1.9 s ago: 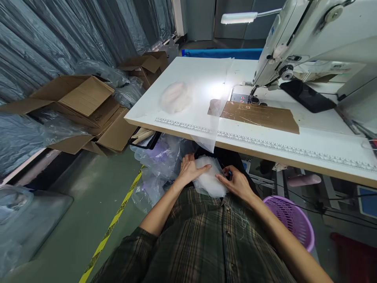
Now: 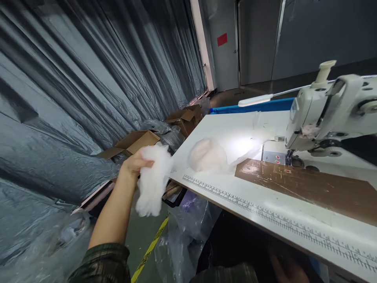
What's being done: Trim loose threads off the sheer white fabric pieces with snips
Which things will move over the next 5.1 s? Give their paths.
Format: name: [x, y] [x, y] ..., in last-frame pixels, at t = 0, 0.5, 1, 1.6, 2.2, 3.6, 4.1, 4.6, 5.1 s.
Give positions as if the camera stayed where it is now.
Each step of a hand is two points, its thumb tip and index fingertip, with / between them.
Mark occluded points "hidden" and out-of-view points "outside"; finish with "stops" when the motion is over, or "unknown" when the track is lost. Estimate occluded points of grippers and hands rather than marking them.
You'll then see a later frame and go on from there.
blue-handled thread snips: hidden hidden hidden [277, 268] [272, 278] [274, 272] [294, 261] [274, 275] [255, 264]
bunch of sheer white fabric pieces: [153, 178] [206, 153] stops
sheer white fabric piece: hidden hidden [238, 152] [254, 250] [246, 275] [239, 257] hidden hidden hidden
sheer white fabric piece: hidden hidden hidden [259, 200] [253, 212] [253, 212] [239, 230] [245, 254] [242, 282]
left hand: [154, 165]/[158, 157] [211, 142]/[212, 131] [233, 168]/[233, 170] outside [253, 265]/[249, 262] [248, 248]/[245, 232] [251, 243]/[252, 269] [240, 253]/[240, 239] [246, 263]/[246, 262]
right hand: [273, 253]/[270, 250] [275, 254]/[270, 252] [274, 253]/[272, 257] [259, 259]/[258, 275] [264, 279]/[259, 280] [256, 267]/[259, 257] [275, 247]/[265, 238] [251, 265]/[251, 268] [258, 272]/[253, 278]

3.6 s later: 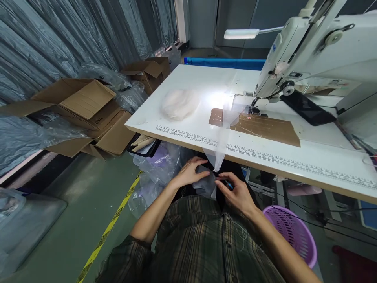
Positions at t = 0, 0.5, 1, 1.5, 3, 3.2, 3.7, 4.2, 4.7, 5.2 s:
blue-handled thread snips: [227, 183] [240, 173] [228, 183] [216, 181] [228, 182] [238, 183] [232, 185] [227, 192] [213, 175] [214, 176]
sheer white fabric piece: [218, 149] [207, 165] [209, 179] [207, 193] [205, 187] [206, 190] hidden hidden hidden hidden
sheer white fabric piece: hidden hidden [220, 150] [220, 150] [220, 150] [220, 152] [212, 174] [208, 199] [202, 186] [202, 188]
left hand: [212, 174]/[210, 167] [216, 169]/[214, 185] [207, 178]/[206, 171] [212, 181]/[210, 182] [215, 177]/[213, 162] [214, 161]/[213, 167] [220, 206]/[216, 198] [216, 183]/[215, 185] [213, 181]/[212, 182] [213, 182]/[212, 184]
right hand: [217, 183]/[218, 179] [231, 167]/[224, 166] [214, 181]/[213, 184] [219, 184]/[214, 189] [219, 182]/[222, 180] [228, 180]/[225, 181] [221, 184]/[219, 186] [219, 193]/[215, 195] [214, 174]/[218, 186] [214, 179]/[219, 186]

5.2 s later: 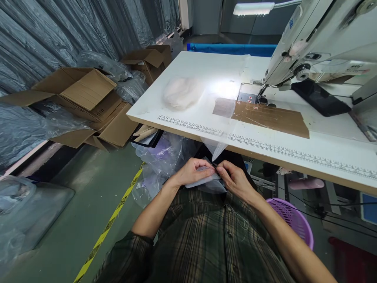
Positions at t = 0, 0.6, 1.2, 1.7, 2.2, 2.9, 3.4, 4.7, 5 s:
blue-handled thread snips: [216, 167] [243, 169] [237, 175] [231, 193] [220, 171] [218, 170] [232, 176] [234, 201] [244, 192]
sheer white fabric piece: [204, 178] [213, 186] hidden hidden hidden hidden hidden hidden hidden
sheer white fabric piece: [216, 141] [218, 144] [224, 161] [212, 192] [208, 189] [208, 182] [212, 180] hidden hidden
sheer white fabric piece: hidden hidden hidden hidden [218, 144] [218, 144] [218, 144] [217, 174] [213, 174]
left hand: [216, 173]/[215, 174] [219, 163]/[211, 162] [231, 200]/[225, 199] [222, 183]/[221, 183] [217, 176]/[216, 177] [217, 173]/[213, 177] [214, 169]/[215, 163] [220, 152]/[215, 155] [207, 148]/[204, 153]
right hand: [216, 170]/[221, 177] [232, 165]/[232, 169] [229, 172]/[226, 176] [220, 195]/[216, 197] [220, 168]/[221, 181] [218, 170]/[224, 183] [221, 174]/[223, 166] [225, 202]/[224, 207] [229, 188]/[225, 191]

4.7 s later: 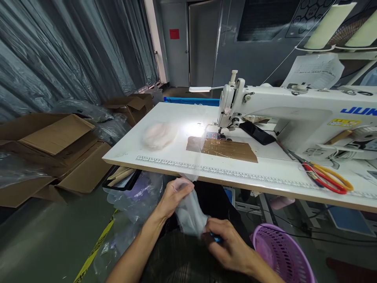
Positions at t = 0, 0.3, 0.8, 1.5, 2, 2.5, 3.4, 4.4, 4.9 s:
blue-handled thread snips: [216, 237] [221, 224] [217, 221] [200, 199] [193, 202] [205, 215] [209, 241] [196, 200] [202, 207]
sheer white fabric piece: [190, 209] [185, 210] [188, 220] [183, 216] [180, 214] [184, 220] hidden hidden hidden
sheer white fabric piece: hidden hidden hidden [184, 176] [184, 176] [184, 176] [183, 208] [185, 212] [185, 213]
left hand: [194, 186]/[192, 190] [182, 184]/[181, 189] [197, 201]/[194, 205] [192, 204]/[192, 208] [191, 202]/[190, 208] [193, 200]/[194, 203] [162, 191]/[192, 187] [193, 202]/[192, 205] [196, 203]/[195, 208]
right hand: [208, 240]/[207, 247] [208, 222]/[205, 227] [204, 229]/[203, 220] [198, 199]/[199, 213] [193, 201]/[195, 216] [193, 221]/[201, 221] [196, 249]/[197, 255] [195, 197]/[200, 209] [192, 215]/[201, 217]

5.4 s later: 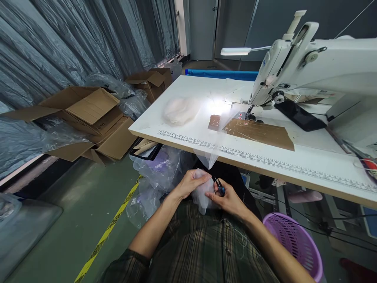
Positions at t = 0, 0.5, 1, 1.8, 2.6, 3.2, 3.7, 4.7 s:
blue-handled thread snips: [220, 187] [235, 188] [231, 185] [216, 185] [209, 184] [224, 195] [233, 189] [272, 205]
sheer white fabric piece: [203, 189] [210, 195] hidden hidden hidden hidden hidden hidden
sheer white fabric piece: [211, 152] [211, 152] [208, 186] [197, 194] [196, 192] [208, 197] [202, 180] hidden
sheer white fabric piece: hidden hidden hidden [216, 156] [216, 156] [216, 156] [224, 173] [236, 187]
left hand: [211, 178]/[211, 179] [215, 171]/[206, 165] [214, 220]/[224, 225] [211, 190]/[208, 188] [208, 187]/[206, 191] [212, 183]/[211, 175] [219, 194]/[216, 200] [225, 175]/[221, 174]
right hand: [206, 194]/[217, 193] [222, 186]/[229, 193] [216, 183]/[217, 194] [220, 182]/[215, 195] [208, 185]/[213, 196] [216, 198]/[223, 199] [220, 187]/[221, 187] [256, 203]/[251, 209]

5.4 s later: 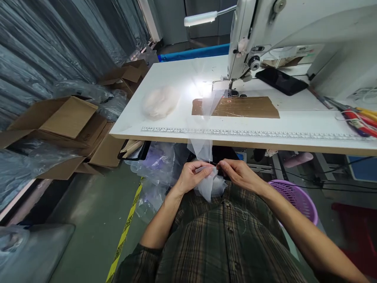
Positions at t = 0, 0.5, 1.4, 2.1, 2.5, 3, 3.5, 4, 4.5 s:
blue-handled thread snips: [219, 167] [212, 168] [224, 172] [226, 196] [229, 178] [202, 160] [201, 161] [221, 172] [227, 170]
sheer white fabric piece: [207, 181] [199, 179] [206, 181] hidden hidden hidden hidden hidden hidden
sheer white fabric piece: [201, 144] [201, 144] [201, 144] [197, 170] [203, 181] [196, 177] [196, 179] [203, 181] [203, 180]
sheer white fabric piece: hidden hidden hidden hidden [207, 133] [207, 133] [207, 133] [207, 133] [185, 101]
left hand: [214, 170]/[214, 169] [207, 171]/[207, 174] [207, 170]/[208, 164] [168, 156]/[204, 150] [207, 167]/[206, 164] [201, 167]/[202, 168] [201, 165]/[200, 169] [193, 146]/[194, 144] [178, 112]/[180, 116]
right hand: [220, 165]/[221, 177] [212, 165]/[213, 174] [212, 175]/[220, 174] [213, 204]/[214, 208] [218, 179]/[214, 182] [201, 161]/[208, 170] [201, 161]/[207, 170] [216, 174]/[216, 173] [214, 170]/[215, 177]

